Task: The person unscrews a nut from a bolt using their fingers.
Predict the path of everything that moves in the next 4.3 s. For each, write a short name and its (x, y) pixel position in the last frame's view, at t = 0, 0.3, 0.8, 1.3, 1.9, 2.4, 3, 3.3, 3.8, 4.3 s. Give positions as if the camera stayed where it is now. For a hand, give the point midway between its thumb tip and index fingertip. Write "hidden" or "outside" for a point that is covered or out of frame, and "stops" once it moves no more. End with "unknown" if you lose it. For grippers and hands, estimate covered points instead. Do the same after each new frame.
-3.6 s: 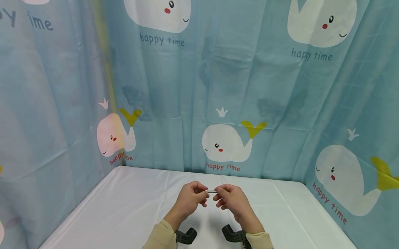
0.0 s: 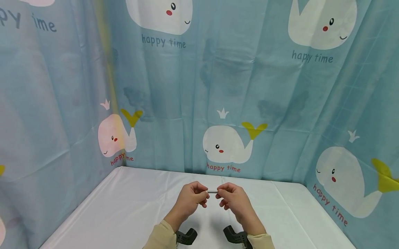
silver metal bolt: (212, 192) (212, 192) (212, 192) (212, 192) (211, 193) (203, 198) (202, 204) stops
small metal nut: (218, 192) (219, 192) (219, 192) (219, 191) (226, 193) (230, 200) hidden hidden hidden hidden
left hand: (204, 193) (203, 194) (204, 193) (204, 193) (203, 195) (194, 200) (193, 206) stops
right hand: (214, 191) (214, 192) (214, 188) (213, 190) (222, 192) (228, 197) (230, 204) stops

